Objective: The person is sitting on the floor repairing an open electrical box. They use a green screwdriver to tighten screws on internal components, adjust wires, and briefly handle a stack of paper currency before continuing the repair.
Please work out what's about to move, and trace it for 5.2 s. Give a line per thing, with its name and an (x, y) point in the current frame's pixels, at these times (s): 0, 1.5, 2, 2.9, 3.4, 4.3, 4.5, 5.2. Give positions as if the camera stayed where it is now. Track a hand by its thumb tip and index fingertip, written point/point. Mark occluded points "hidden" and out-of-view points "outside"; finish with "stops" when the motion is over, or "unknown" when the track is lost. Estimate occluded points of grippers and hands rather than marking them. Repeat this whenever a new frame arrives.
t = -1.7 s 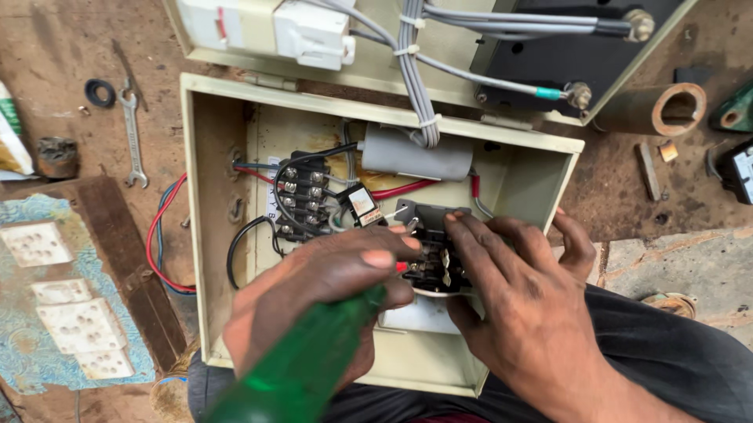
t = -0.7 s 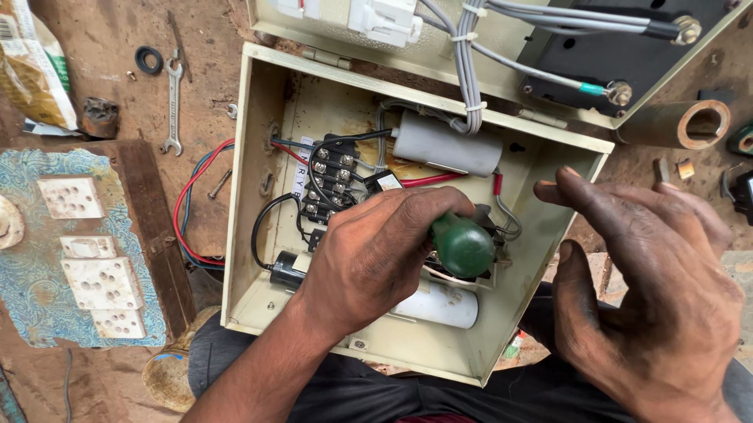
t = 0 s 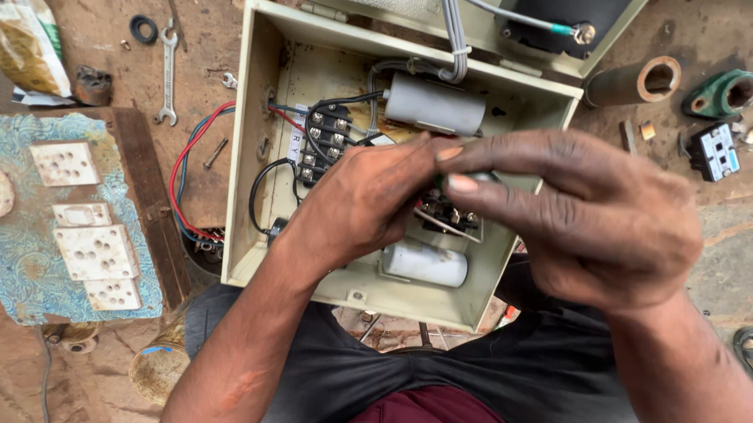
green screwdriver: (453, 184) (427, 186) (449, 169) (453, 174) hidden hidden hidden (518, 163)
left hand: (418, 192)/(456, 135) (452, 190)/(463, 144) (449, 202)/(456, 159) (482, 169)/(489, 137) (550, 206)/(562, 154) (524, 178)/(540, 173) (503, 140)/(515, 141) (520, 137)/(516, 134)
right hand: (476, 190)/(465, 162) (456, 211)/(458, 169) (477, 188)/(485, 136) (454, 155)/(453, 135) (453, 157)/(458, 134) (453, 159)/(462, 131) (468, 155)/(472, 145) (752, 90)/outside

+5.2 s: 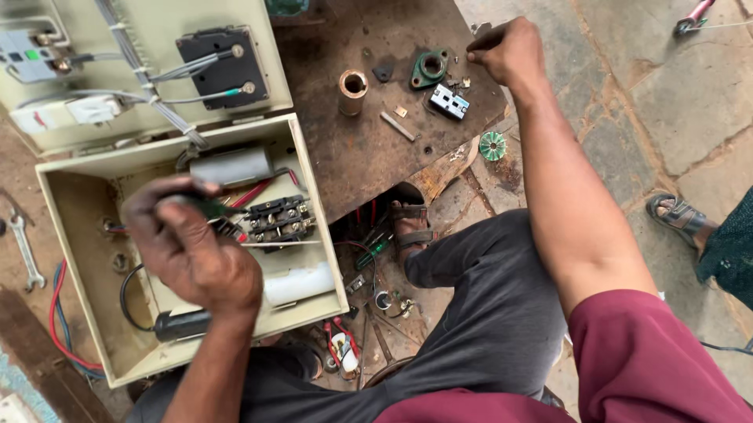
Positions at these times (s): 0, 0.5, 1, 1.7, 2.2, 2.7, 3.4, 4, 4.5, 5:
green screwdriver: (212, 208) (176, 193) (82, 323) (76, 343) (81, 345) (68, 393) hidden hidden hidden hidden
left hand: (180, 199)/(203, 194) (179, 189)/(206, 193) outside outside outside outside/(91, 356) (128, 293)/(186, 291) (140, 284)/(191, 286) (159, 284)/(205, 287) (197, 321)/(236, 300)
right hand: (473, 54)/(478, 43) (461, 37)/(469, 30) (286, 250)/(274, 238) (255, 280)/(241, 265) (253, 270)/(247, 263) (264, 259)/(252, 250) (306, 232)/(278, 200) (296, 234)/(267, 207) (292, 232)/(272, 210) (288, 231)/(272, 206)

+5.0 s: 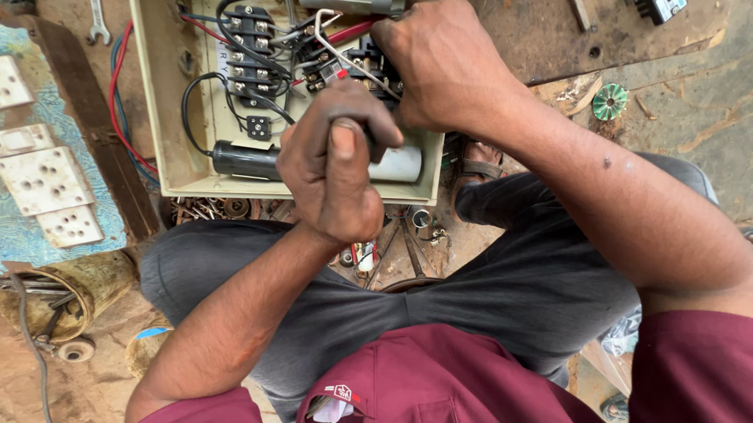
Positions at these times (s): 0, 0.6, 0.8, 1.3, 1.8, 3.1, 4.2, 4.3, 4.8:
green screwdriver: hidden (370, 95) (387, 55) hidden hidden outside (434, 109) (442, 98) (414, 75)
black relay with red button: (324, 66) hidden hidden hidden hidden (296, 63) (336, 85) (341, 85) (335, 115)
left hand: (355, 125)/(385, 128) (419, 111)/(409, 66) (416, 105)/(420, 42) (391, 87)/(390, 61) (384, 78)/(389, 64) (289, 65)/(289, 45) (353, 128)/(319, 28) (351, 120)/(321, 29) (326, 148)/(330, 65)
right hand: (402, 95)/(402, 53) (378, 145)/(350, 94) (399, 147)/(361, 103) (448, 62)/(426, 45) (411, 97)/(415, 64) (594, 17)/(616, 14) (386, 137)/(391, 69) (390, 130)/(390, 64) (394, 119)/(389, 43)

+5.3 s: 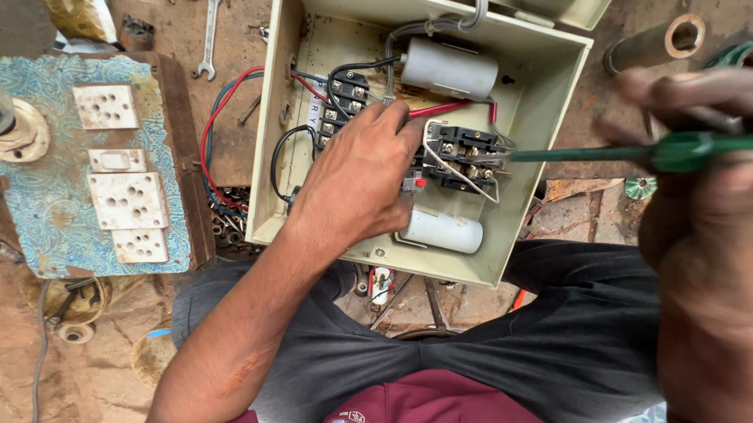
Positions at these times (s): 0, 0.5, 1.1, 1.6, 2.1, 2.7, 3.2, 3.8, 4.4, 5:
green screwdriver: (653, 153) (632, 190) (633, 185) (634, 176) (663, 193) (606, 226) (623, 188) (622, 218) (612, 193) (707, 148)
left hand: (391, 192)/(402, 135) (402, 197)/(404, 123) (404, 199)/(401, 128) (403, 199)/(404, 126) (405, 203)/(403, 138) (408, 202)/(404, 132) (401, 205)/(399, 142) (405, 203)/(397, 147) (391, 201)/(400, 144) (402, 201)/(404, 138)
right hand: (653, 160)/(647, 128) (635, 205)/(672, 172) (641, 189)/(676, 184) (637, 183)/(677, 170) (654, 194)/(703, 172) (580, 210)/(642, 209) (634, 189)/(680, 185) (609, 204)/(669, 207) (638, 190)/(670, 187) outside

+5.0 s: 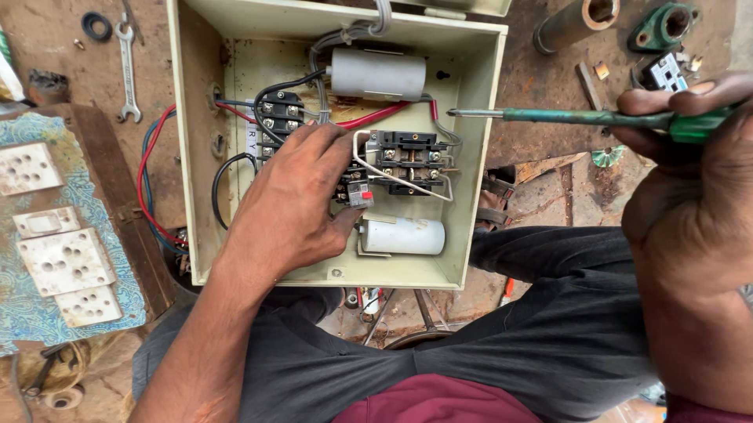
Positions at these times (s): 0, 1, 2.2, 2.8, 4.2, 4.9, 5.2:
green screwdriver: (641, 120) (479, 105) (424, 99) (421, 90) (425, 81) (413, 93) (386, 105)
black relay with red button: (355, 183) (296, 213) (271, 208) (279, 204) (328, 184) (277, 200) (269, 204)
left hand: (357, 209)/(348, 145) (315, 207)/(321, 133) (309, 209)/(310, 140) (307, 209)/(311, 138) (309, 204)/(320, 126) (302, 208)/(305, 125) (306, 206)/(307, 133)
right hand: (693, 134)/(689, 116) (488, 111)/(536, 61) (414, 97)/(433, 63) (404, 90)/(427, 51) (431, 105)/(418, 55) (396, 81)/(408, 52) (390, 107)/(412, 110)

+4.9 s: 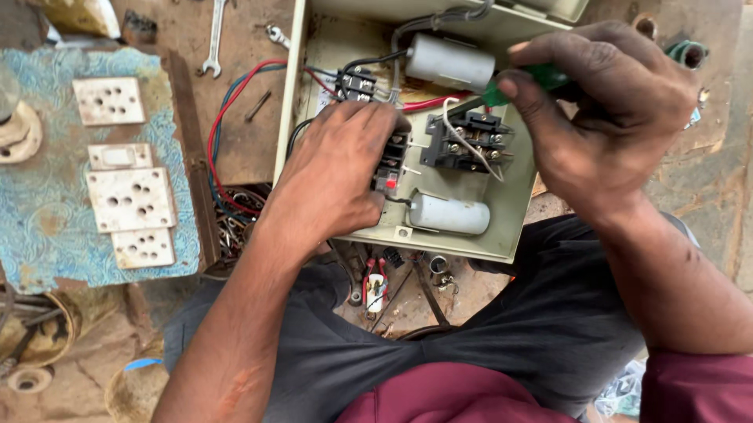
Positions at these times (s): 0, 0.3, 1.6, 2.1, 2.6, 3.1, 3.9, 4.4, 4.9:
green screwdriver: (518, 85) (488, 94) (470, 87) (494, 84) (504, 70) (501, 67) (428, 33) (464, 48) (445, 5)
black relay with red button: (391, 162) (387, 164) (415, 174) stops
left hand: (366, 191)/(388, 114) (368, 190)/(387, 121) (452, 118)/(455, 77) (478, 100)/(480, 67) (474, 100)/(463, 85) (483, 99)/(476, 67) (469, 71)/(435, 55) (444, 92)/(448, 75) (433, 64)/(440, 51)
right hand: (505, 74)/(521, 51) (494, 95)/(507, 101) (457, 116)/(466, 69) (484, 114)/(502, 52) (478, 88)/(491, 34) (503, 108)/(505, 16) outside (489, 92)/(500, 4) (511, 36)/outside

